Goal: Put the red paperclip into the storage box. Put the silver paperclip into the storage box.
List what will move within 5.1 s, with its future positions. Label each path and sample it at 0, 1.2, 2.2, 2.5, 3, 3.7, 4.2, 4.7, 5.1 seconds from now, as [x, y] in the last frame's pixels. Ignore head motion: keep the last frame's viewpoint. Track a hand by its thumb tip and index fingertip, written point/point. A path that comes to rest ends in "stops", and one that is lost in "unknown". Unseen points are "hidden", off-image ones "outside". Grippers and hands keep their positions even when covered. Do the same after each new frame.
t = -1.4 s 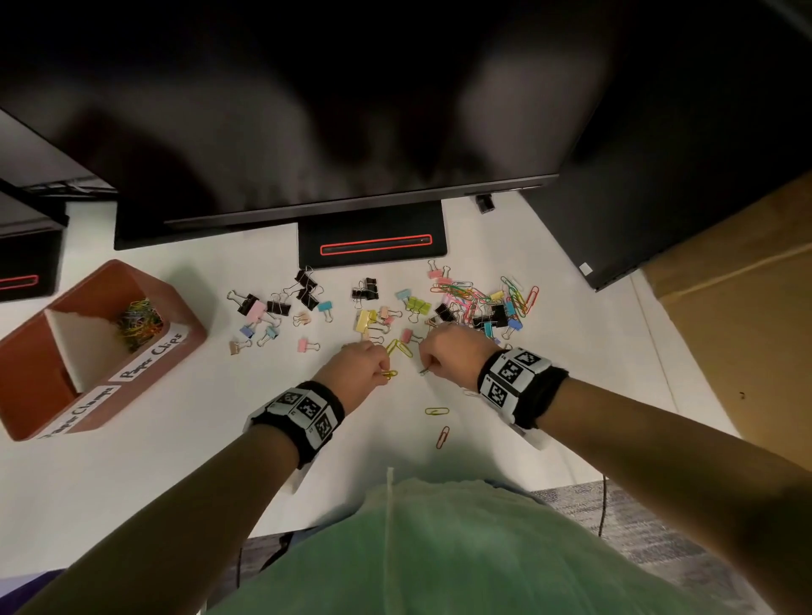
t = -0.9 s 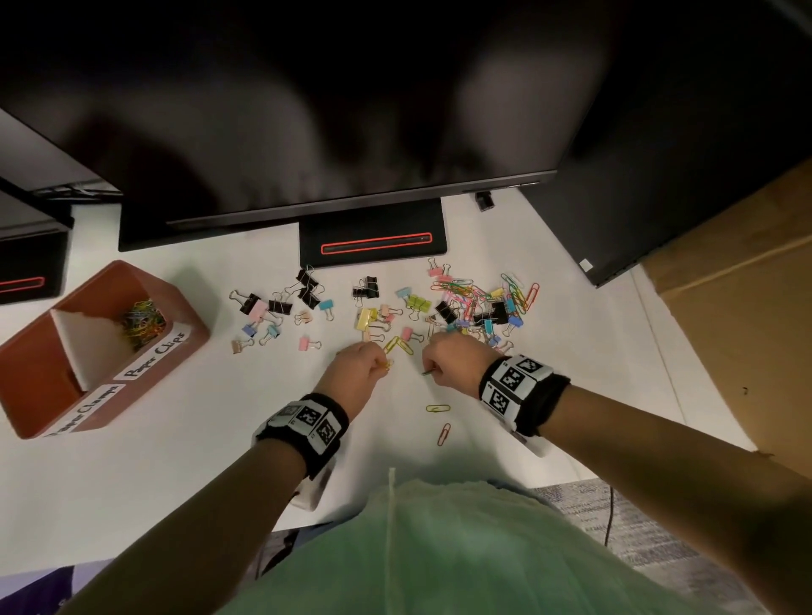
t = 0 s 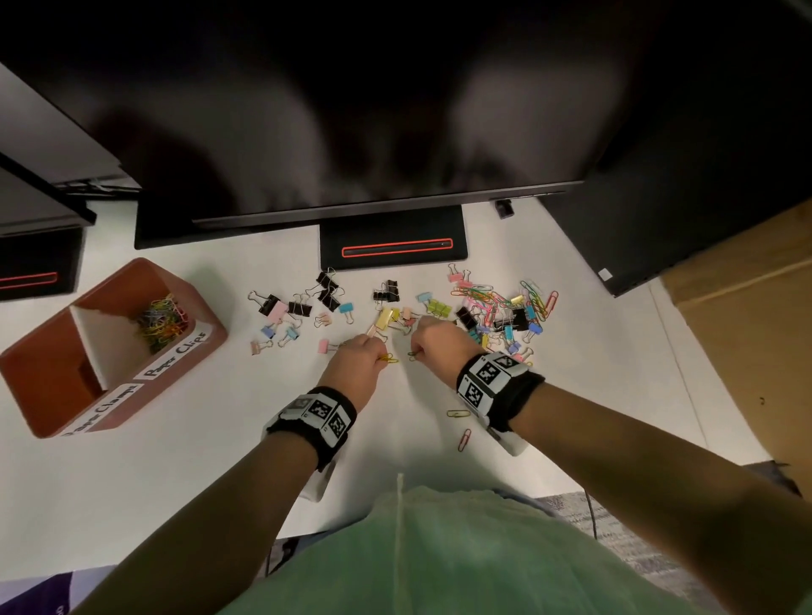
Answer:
yellow paperclips: [390, 360] [162, 326] hidden hidden hidden hidden hidden hidden hidden
yellow paperclip: [458, 413] [458, 413] [457, 398] [453, 397] hidden hidden hidden hidden hidden
red paperclip: [464, 440] [464, 440] hidden hidden hidden [514, 379] [498, 361] [477, 364] [458, 372]
green paperclip: hidden hidden [477, 357] [477, 357] [481, 360] [461, 361] [446, 366] [433, 379] [419, 385]
left hand: [382, 358]/[381, 356] [164, 333]/[175, 313] [456, 414]/[454, 398] [447, 398]/[446, 394] [480, 367]/[483, 348] [454, 363]/[455, 355] [441, 366]/[439, 362] [426, 379]/[425, 374] [413, 384]/[412, 379]
right hand: [425, 350]/[418, 349] [245, 320]/[239, 315] [492, 393]/[493, 379] [499, 385]/[496, 386] [525, 381]/[510, 364] [515, 380]/[513, 376] [502, 365]/[490, 350] [476, 366]/[480, 358] [468, 376]/[459, 349]

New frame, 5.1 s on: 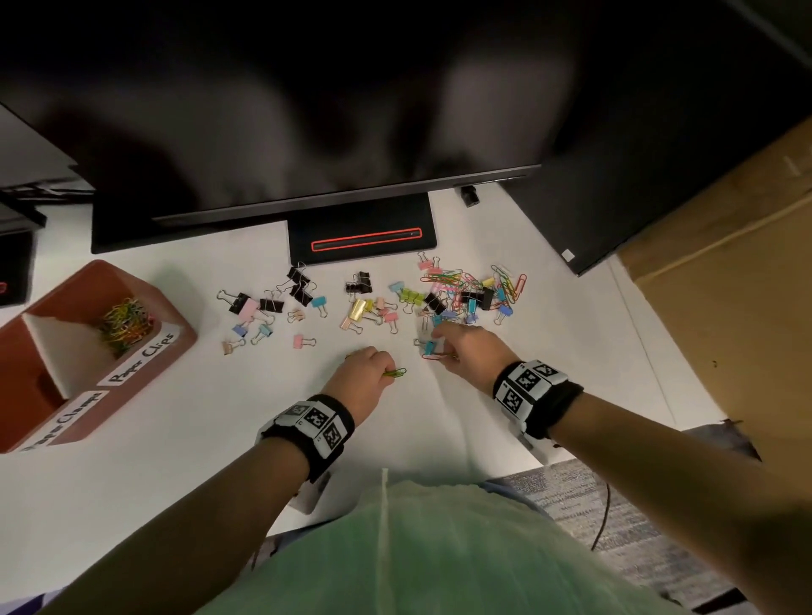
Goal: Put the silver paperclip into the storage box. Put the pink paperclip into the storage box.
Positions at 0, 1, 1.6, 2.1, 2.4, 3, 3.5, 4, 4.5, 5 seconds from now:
red paperclip: [434, 358] [41, 322] hidden hidden hidden hidden hidden hidden hidden hidden
green paperclip: [397, 373] [72, 327] hidden hidden hidden hidden hidden hidden hidden hidden
bunch of colored paperclips: hidden hidden hidden hidden hidden hidden [427, 289] [323, 262] [58, 318] hidden
silver paperclip: hidden hidden hidden hidden hidden hidden [459, 294] [396, 274] [71, 296] hidden
left hand: [391, 372]/[390, 367] [80, 335]/[67, 320] [226, 291]/[231, 273] [445, 289]/[445, 267] [422, 322]/[420, 292] [440, 287]/[450, 267] [420, 285]/[421, 281] [327, 268]/[330, 262] [47, 309]/[51, 312] [171, 291]/[184, 283]
right hand: [444, 360]/[434, 335] [133, 320]/[117, 312] [324, 308]/[318, 293] [483, 285]/[487, 269] [470, 306]/[467, 281] [466, 299]/[468, 270] [463, 294]/[461, 291] [400, 275]/[397, 272] [77, 302]/[75, 295] [238, 286]/[238, 279]

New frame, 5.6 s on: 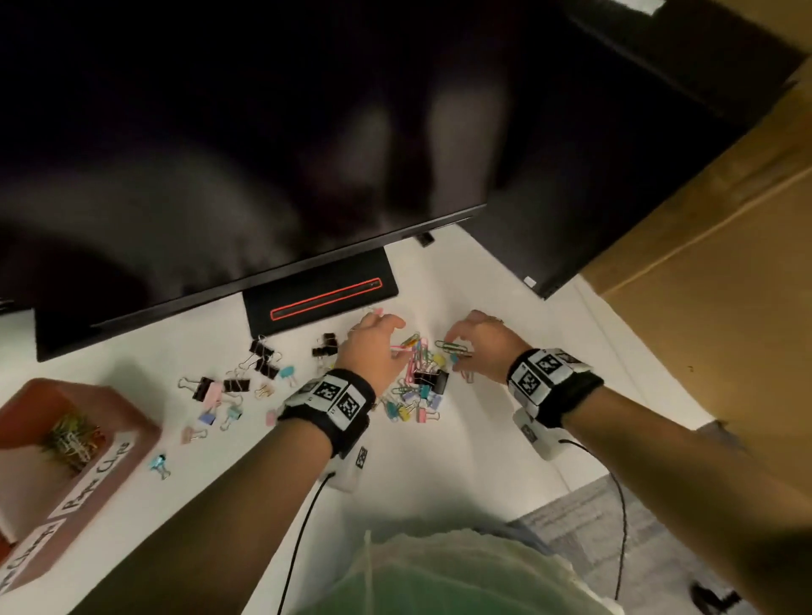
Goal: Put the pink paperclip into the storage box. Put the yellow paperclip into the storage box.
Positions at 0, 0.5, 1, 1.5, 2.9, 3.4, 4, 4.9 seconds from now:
pink paperclip: [401, 349] [405, 346] [332, 349] [228, 354] hidden hidden hidden hidden
green paperclips: [450, 347] [451, 340] [451, 335] [262, 357] hidden hidden hidden hidden
bunch of yellow and red paperclips: hidden hidden [418, 334] hidden [418, 332] [417, 336] [394, 333] [99, 426]
left hand: [408, 351]/[404, 325] [407, 350]/[405, 334] [398, 338]/[399, 341] [230, 364]/[232, 365] [423, 341]/[419, 311] [415, 340]/[414, 333] [391, 333]/[387, 330] [108, 436]/[101, 437]
right hand: [457, 368]/[449, 342] [457, 348]/[453, 348] [457, 342]/[454, 343] [301, 348]/[300, 345] [471, 360]/[467, 345] [461, 347]/[458, 349] [433, 350]/[424, 345] [232, 400]/[226, 398]

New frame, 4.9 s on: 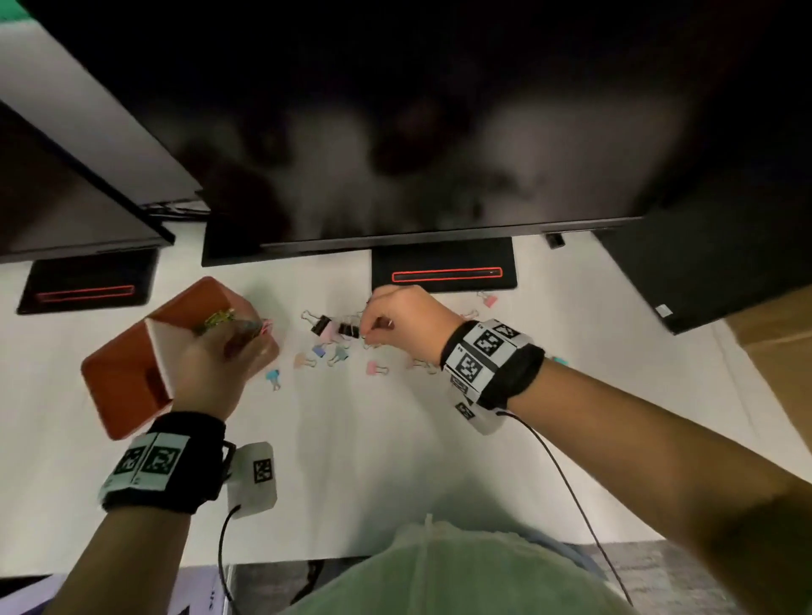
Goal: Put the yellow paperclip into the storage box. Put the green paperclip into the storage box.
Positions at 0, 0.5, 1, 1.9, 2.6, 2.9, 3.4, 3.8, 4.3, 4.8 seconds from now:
silver paperclips: hidden hidden hidden [501, 376] [480, 386] [480, 386] [480, 386] [480, 386] [485, 385] hidden
black binder clip: hidden [513, 399] [540, 385] [590, 329] [600, 300] stops
black binder clip: hidden [497, 342] [497, 342] [497, 342] [497, 342] [497, 342] [505, 331] [531, 321] [562, 309] [562, 309]
yellow binder clip: hidden hidden hidden [553, 358] [553, 358] [565, 339] hidden hidden hidden [582, 325]
left hand: [269, 336]/[260, 335] [197, 339]/[203, 324] [447, 390]/[461, 365] [493, 380]/[498, 369] [450, 382]/[454, 372] [433, 382]/[441, 374] [470, 403]/[468, 374] [449, 386]/[455, 377] [481, 385]/[482, 377] [457, 382]/[456, 382]
right hand: [369, 337]/[364, 334] [199, 327]/[201, 315] [522, 398]/[522, 354] [578, 343]/[577, 301] [569, 368]/[559, 336] [567, 348]/[551, 334] [497, 342]/[492, 329] [521, 328]/[511, 307] [519, 339]/[512, 337] [550, 378]/[548, 377]

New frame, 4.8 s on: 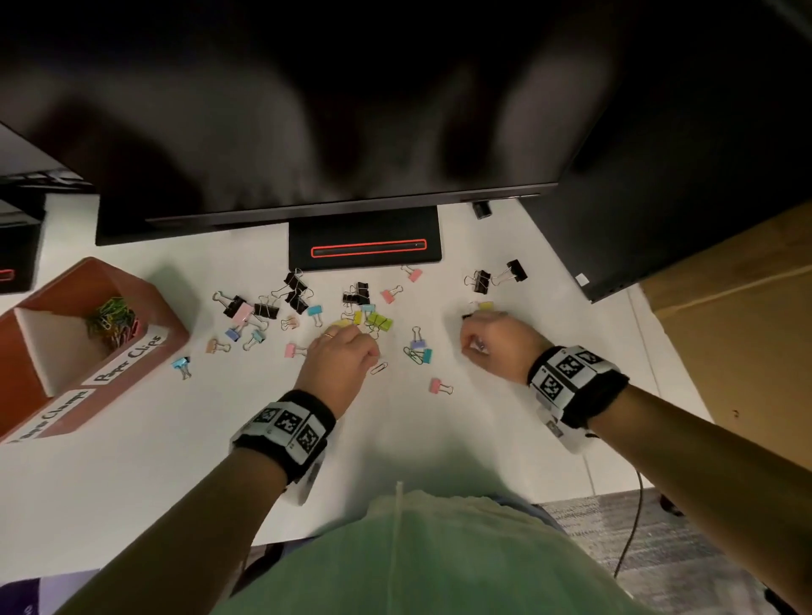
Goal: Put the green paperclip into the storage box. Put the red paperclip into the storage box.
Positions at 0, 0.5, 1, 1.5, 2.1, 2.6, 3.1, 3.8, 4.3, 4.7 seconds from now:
silver paperclips: hidden hidden hidden hidden hidden hidden hidden hidden [232, 365] [213, 376]
left hand: [373, 361]/[371, 361] [335, 365]/[334, 353] [377, 366]/[378, 366] [373, 377]/[378, 375] [319, 346]/[327, 310] [315, 366]/[331, 348] [316, 384]/[340, 362] [300, 369]/[309, 356] [233, 372]/[243, 357] [215, 378]/[229, 364]
right hand: [466, 351]/[465, 350] [408, 353]/[404, 341] [430, 350]/[428, 350] [430, 356]/[427, 356] [379, 335]/[384, 335] [381, 385]/[383, 383] [463, 352]/[468, 351] [451, 351]/[454, 347] [315, 357]/[316, 347] [325, 352]/[332, 354]

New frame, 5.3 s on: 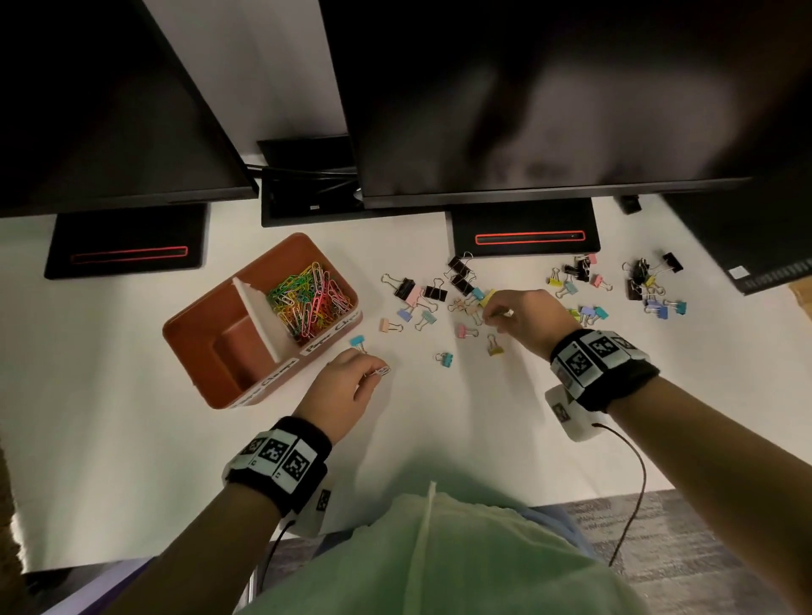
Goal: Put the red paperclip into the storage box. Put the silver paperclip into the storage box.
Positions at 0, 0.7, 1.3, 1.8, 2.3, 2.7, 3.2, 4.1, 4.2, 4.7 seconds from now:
black and pink binder clips: [409, 290] [410, 298] [410, 305] [417, 316] [408, 315] [416, 316] [242, 328] [244, 348] stops
peach binder clip: [387, 326] [387, 326] [387, 326] [395, 335] [379, 356] [275, 344] hidden hidden hidden hidden
lavender binder clip: [405, 314] [405, 314] [405, 314] [405, 314] [405, 314] [405, 314] [407, 327] [411, 351] [410, 353] [376, 351]
bunch of black binder clips: [459, 276] [459, 276] [459, 276] [459, 276] [459, 276] [459, 276] [459, 276] [451, 323] [451, 323] [420, 308]
left hand: [377, 372]/[385, 364] [327, 331]/[327, 300] [373, 373]/[386, 356] [390, 343]/[395, 332] [378, 366]/[383, 351] [279, 357]/[279, 339] [145, 319]/[183, 308] [410, 357]/[416, 349] [410, 358]/[416, 353] [389, 360]/[391, 351]
right hand: [490, 319]/[487, 319] [356, 273]/[357, 254] [413, 321]/[405, 300] [425, 317]/[421, 313] [409, 320]/[397, 312] [405, 321]/[403, 320] [219, 347]/[213, 321] [445, 334]/[437, 319] [444, 337]/[444, 328] [409, 326]/[411, 316]

